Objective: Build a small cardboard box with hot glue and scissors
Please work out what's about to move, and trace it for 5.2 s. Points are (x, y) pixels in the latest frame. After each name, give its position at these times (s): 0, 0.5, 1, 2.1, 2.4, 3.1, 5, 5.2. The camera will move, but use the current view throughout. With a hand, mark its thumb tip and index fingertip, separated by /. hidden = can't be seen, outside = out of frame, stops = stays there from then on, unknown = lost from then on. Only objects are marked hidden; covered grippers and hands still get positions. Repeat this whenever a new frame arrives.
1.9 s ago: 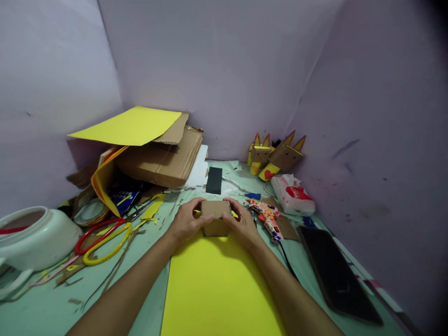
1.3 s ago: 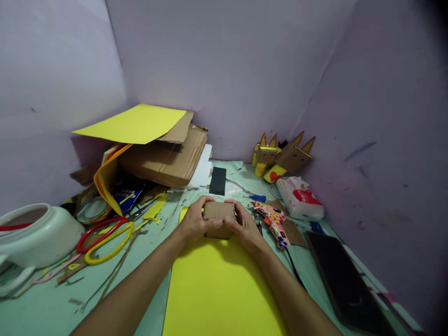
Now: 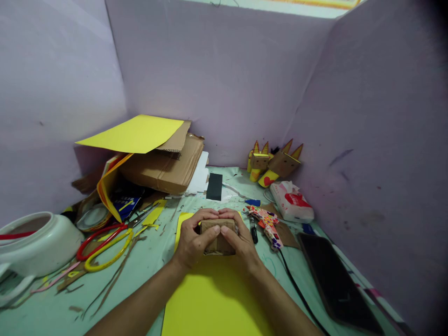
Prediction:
small cardboard box: (218, 236) (220, 237) (220, 222) (216, 213) (215, 215) (214, 211) (229, 217) (230, 217)
scissors with red and yellow handles: (120, 237) (120, 237) (120, 237) (120, 237) (120, 237) (120, 237) (119, 241) (150, 218)
left hand: (220, 227)/(221, 219) (220, 225)/(220, 221) (215, 212)/(212, 203) (209, 213)/(206, 197) (210, 218)/(207, 199) (202, 207)/(210, 204) (111, 249)/(135, 237) (141, 230)/(158, 212)
right hand: (222, 228)/(221, 220) (224, 224)/(221, 220) (220, 225)/(227, 203) (223, 232)/(227, 199) (226, 229)/(227, 202) (232, 222)/(231, 197) (235, 215)/(231, 200) (236, 215)/(232, 199)

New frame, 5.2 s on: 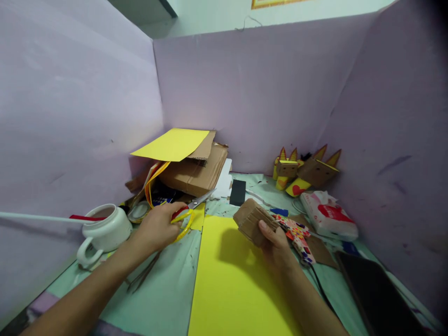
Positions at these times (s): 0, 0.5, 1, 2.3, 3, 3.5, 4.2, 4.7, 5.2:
small cardboard box: (253, 222) (252, 223) (252, 222) (252, 222) (246, 222) (245, 224) (253, 219) (247, 223) (226, 249)
scissors with red and yellow handles: (182, 216) (189, 206) (196, 196) (206, 233) (217, 237) (217, 239) (211, 233) (185, 233) (180, 229)
right hand: (259, 220)/(255, 205) (258, 221)/(255, 206) (258, 222)/(256, 208) (256, 227)/(258, 204) (247, 229)/(252, 206) (246, 230)/(250, 208) (260, 218)/(256, 209) (262, 216)/(253, 209) (229, 246)/(225, 225)

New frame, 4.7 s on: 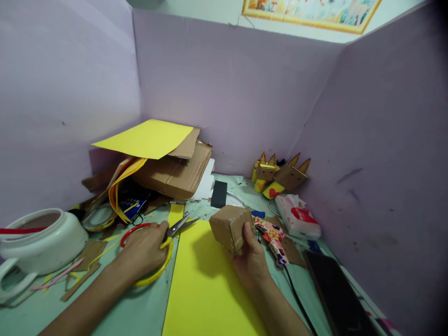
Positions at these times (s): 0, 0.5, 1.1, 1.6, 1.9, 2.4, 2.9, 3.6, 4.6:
small cardboard box: (230, 229) (207, 260) (207, 260) (206, 269) (208, 262) (216, 247) (227, 231) (228, 230) (221, 238)
scissors with red and yellow handles: (160, 242) (153, 240) (153, 240) (153, 240) (153, 240) (153, 240) (158, 238) hidden (182, 250)
left hand: (164, 241)/(166, 236) (203, 287)/(214, 226) (209, 275)/(215, 234) (200, 280)/(220, 245) (204, 281)/(223, 236) (197, 252)/(196, 210) (141, 249)/(160, 231) unknown
right hand: (245, 221)/(236, 214) (212, 258)/(207, 231) (205, 282)/(214, 241) (212, 259)/(218, 258) (205, 275)/(212, 240) (227, 236)/(218, 223) (244, 220)/(231, 218) (245, 223)/(241, 211) (231, 235)/(231, 215)

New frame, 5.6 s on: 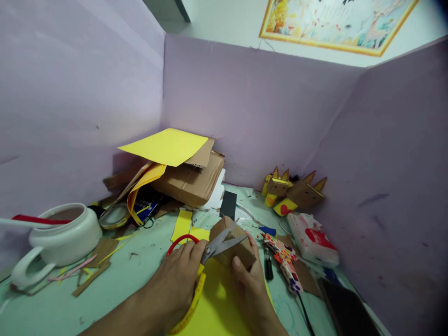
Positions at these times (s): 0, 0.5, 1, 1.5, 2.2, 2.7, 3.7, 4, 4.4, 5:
small cardboard box: (232, 244) (231, 245) (233, 244) (220, 263) (220, 266) (210, 258) (220, 250) (224, 251) stops
scissors with red and yellow handles: (199, 261) (198, 262) (188, 252) (178, 241) (190, 248) (193, 251) (143, 244) stops
left hand: (194, 273)/(208, 244) (185, 266)/(206, 240) unknown
right hand: (237, 257)/(246, 232) (234, 259)/(246, 233) (241, 247)/(236, 229) (222, 267)/(229, 233) (231, 266)/(229, 236) (206, 289)/(219, 235) (232, 262)/(237, 226) (244, 238)/(233, 225) (241, 240)/(233, 226) (228, 268)/(244, 223)

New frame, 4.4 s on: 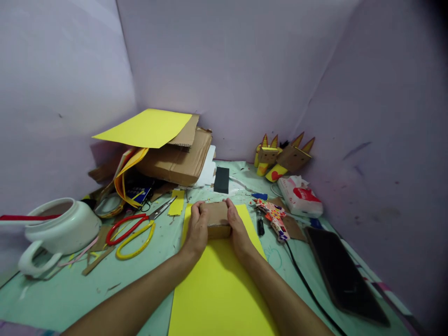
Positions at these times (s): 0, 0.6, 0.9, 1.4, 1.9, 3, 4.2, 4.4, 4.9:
right hand: (231, 207)/(225, 198) (221, 232)/(233, 192) (213, 239)/(229, 195) (213, 231)/(219, 197) (212, 232)/(215, 202) unknown

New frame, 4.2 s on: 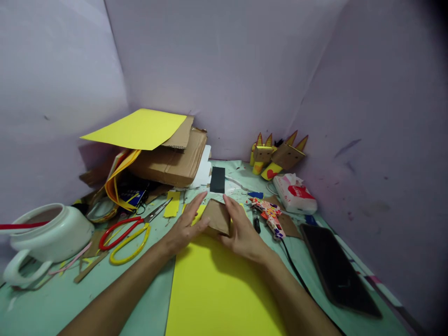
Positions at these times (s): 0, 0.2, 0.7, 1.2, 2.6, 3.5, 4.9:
small cardboard box: (216, 219) (215, 219) (215, 219) (214, 220) (214, 221) (212, 222) (207, 214)
left hand: (207, 218)/(206, 194) (210, 218)/(210, 199) (215, 237)/(204, 197) (195, 200)/(199, 195) (205, 207)/(213, 201) (187, 196)/(196, 192) (202, 229)/(198, 190)
right hand: (222, 235)/(223, 193) (216, 236)/(225, 195) (215, 240)/(223, 200) (238, 202)/(228, 195) (209, 235)/(216, 206) (248, 194)/(229, 195) (223, 211)/(221, 211)

